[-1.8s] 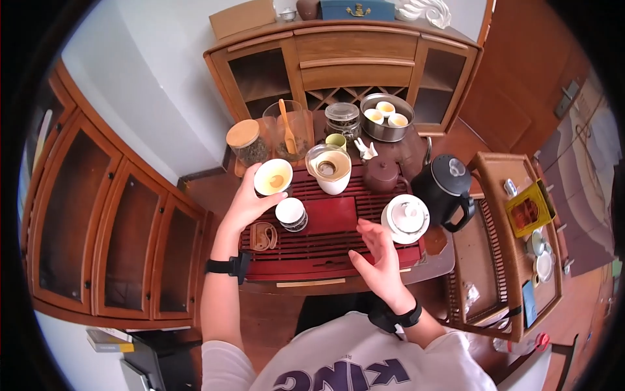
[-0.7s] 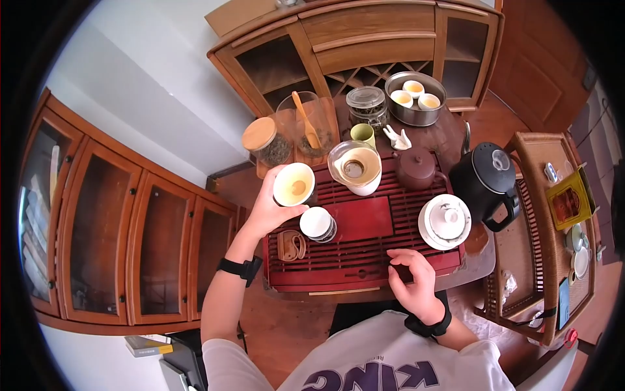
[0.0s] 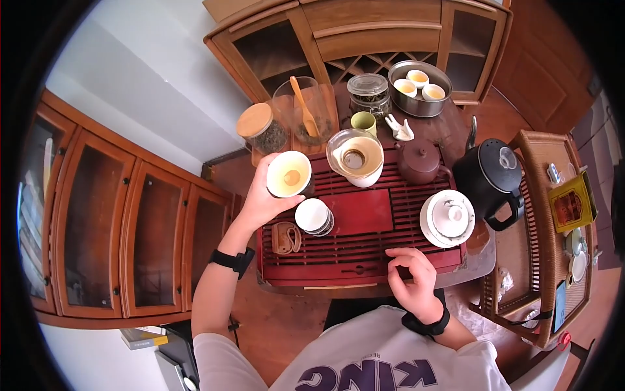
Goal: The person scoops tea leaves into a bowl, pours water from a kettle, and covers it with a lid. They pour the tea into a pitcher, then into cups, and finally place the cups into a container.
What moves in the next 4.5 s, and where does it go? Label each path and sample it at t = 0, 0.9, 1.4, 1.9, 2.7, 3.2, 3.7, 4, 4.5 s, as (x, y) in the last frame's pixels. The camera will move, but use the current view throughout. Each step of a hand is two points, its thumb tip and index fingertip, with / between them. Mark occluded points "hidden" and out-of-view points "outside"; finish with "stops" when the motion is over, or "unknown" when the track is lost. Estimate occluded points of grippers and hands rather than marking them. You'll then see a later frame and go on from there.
small teacup with white interior: (311, 215) (313, 210) (352, 221) (345, 222) (325, 215) (370, 214) (352, 216) (378, 213) (376, 223)
small teacup with white interior: hidden hidden (316, 219) (309, 219) (336, 221) (355, 223) (343, 226) stops
small teacup with white interior: hidden hidden (321, 232) (318, 226) (309, 226) (318, 226) (319, 229) (319, 229) (318, 224)
left hand: (303, 199)/(284, 155) (304, 194)/(283, 155) (297, 198)/(264, 149) (327, 246)/(297, 207) (322, 234)/(298, 203) (329, 237)/(309, 207) (335, 243)/(320, 205) (333, 243)/(320, 206) (327, 238)/(315, 205)
right hand: (392, 268)/(393, 264) (312, 229)/(317, 194) (349, 237)/(355, 201) (344, 238)/(349, 197) (332, 235)/(328, 200) (369, 232)/(374, 197) (350, 234)/(356, 200) (376, 230)/(380, 197) (375, 238)/(383, 201)

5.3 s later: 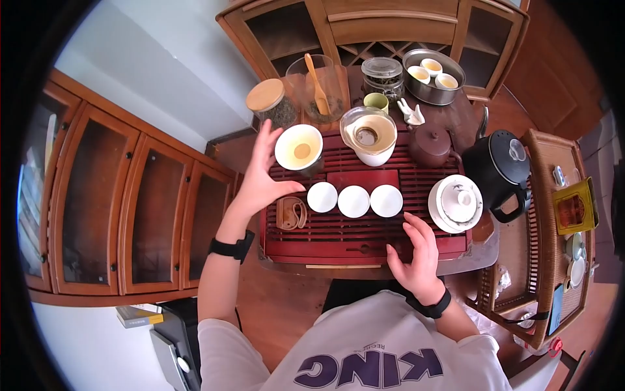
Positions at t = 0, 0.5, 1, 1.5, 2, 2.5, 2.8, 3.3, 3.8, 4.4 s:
flared tea pitcher with white interior: (300, 150) (300, 150) (300, 150) (301, 149) (290, 147) (277, 168) (276, 177) (332, 190) (353, 187) (359, 186)
left hand: (305, 190)/(266, 121) (315, 176)/(287, 122) (315, 174)/(292, 129) (315, 170)/(292, 129) (302, 167)/(282, 127) (290, 190)/(270, 145) (289, 203)/(270, 150) (340, 226)/(326, 155) (360, 225)/(352, 154) (359, 222)/(357, 155)
right hand: (390, 246)/(404, 223) (390, 243)/(401, 223) (392, 242)/(400, 223) (392, 243)/(398, 223) (392, 243)/(398, 223) (394, 244)/(399, 224) (394, 244)/(400, 225) (399, 247)/(409, 227) (404, 251)/(414, 229) (404, 251)/(415, 229)

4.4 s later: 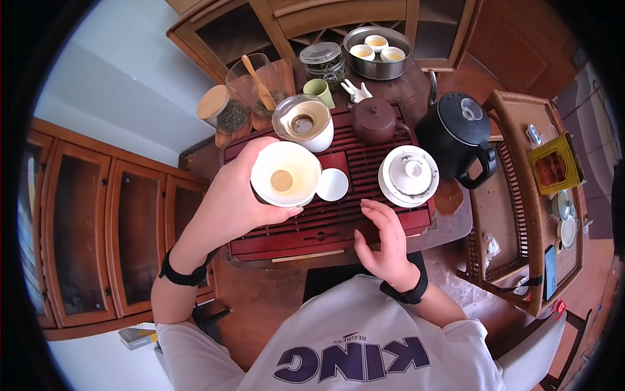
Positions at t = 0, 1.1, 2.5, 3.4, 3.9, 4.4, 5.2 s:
flared tea pitcher with white interior: (286, 175) (253, 183) (287, 178) (250, 187) (249, 187) (251, 185) (246, 172)
left hand: (294, 210)/(281, 145) (260, 214)/(249, 161) (283, 209)/(281, 149) (247, 211)/(242, 163) (243, 214)/(236, 162) (241, 213)/(239, 160) (243, 196)/(234, 148)

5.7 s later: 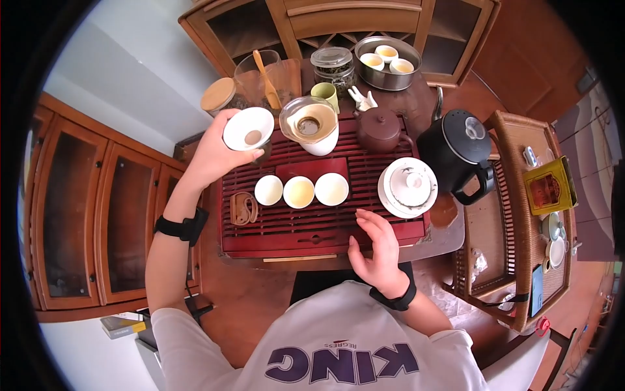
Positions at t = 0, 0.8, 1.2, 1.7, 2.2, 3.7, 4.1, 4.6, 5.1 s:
flared tea pitcher with white interior: (249, 132) (249, 149) stops
small teacup with white interior: (331, 190) (331, 190) (331, 190) (331, 190) (331, 190) (338, 194) (343, 191) (323, 186) (313, 186)
small teacup with white interior: (269, 191) (269, 191) (269, 191) (269, 191) (269, 191) (274, 200) stops
left hand: (260, 150)/(244, 115) (261, 173)/(243, 130) (260, 180)/(224, 120) (255, 231)/(216, 183) (284, 223)/(242, 194) (287, 212)/(257, 184) (286, 214)/(258, 188) stops
right hand: (353, 238)/(358, 219) (353, 238)/(357, 219) (353, 239)/(356, 222) (353, 240)/(358, 222) (334, 218)/(357, 169) (328, 210)/(344, 176) (329, 209)/(346, 177) (315, 204)/(325, 170) (317, 203)/(306, 169)

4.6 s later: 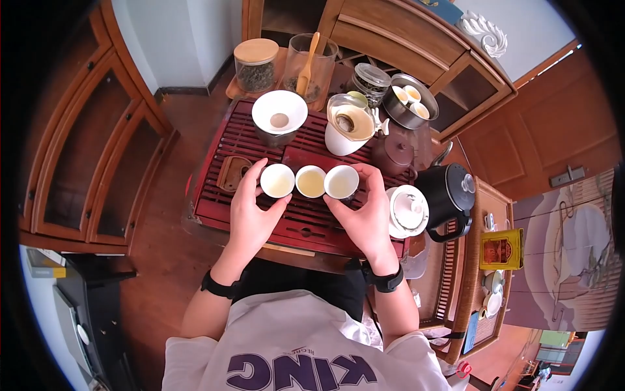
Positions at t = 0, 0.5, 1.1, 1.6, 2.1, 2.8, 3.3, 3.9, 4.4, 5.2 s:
small teacup with white interior: (342, 183) (334, 179) (341, 181) (350, 209) (347, 203) stops
small teacup with white interior: (277, 181) (277, 181) (277, 181) (276, 178) (276, 179) (274, 179) (276, 180) (275, 179) (289, 174) (306, 171)
left hand: (284, 196)/(266, 159) (286, 195)/(267, 164) (285, 196)/(267, 164) (285, 195)/(258, 161) (284, 196)/(263, 162) (283, 197)/(265, 164) (283, 198)/(266, 165) (286, 196)/(263, 165) (286, 191)/(278, 157) (288, 184)/(310, 162)
right hand: (328, 197)/(350, 169) (330, 196)/(338, 160) (330, 197)/(348, 166) (333, 219)/(364, 198) (335, 214)/(360, 189) (334, 211)/(366, 181) (333, 213)/(358, 182) stops

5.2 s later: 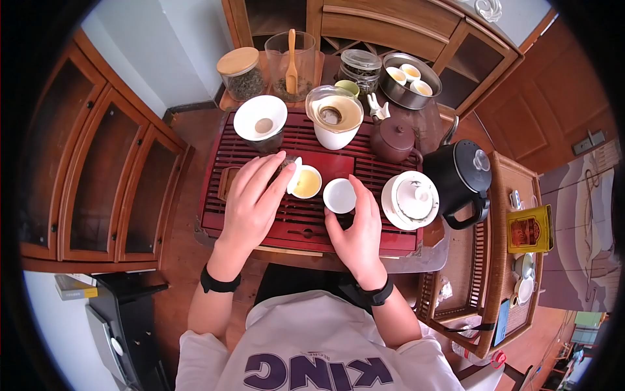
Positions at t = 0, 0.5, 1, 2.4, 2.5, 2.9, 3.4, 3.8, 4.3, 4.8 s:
small teacup with white interior: (340, 196) (340, 195) (341, 194) hidden hidden (327, 193) (327, 193) (327, 193) hidden hidden
small teacup with white interior: (307, 182) (307, 182) (307, 182) (303, 183) (303, 183) (304, 185) (301, 283) (305, 199) (301, 181) (306, 185)
small teacup with white interior: (291, 173) (285, 170) (264, 177) (267, 184) stops
left hand: (278, 188)/(291, 163) (280, 184)/(283, 161) (270, 191)/(260, 163) (278, 197)/(262, 171) stops

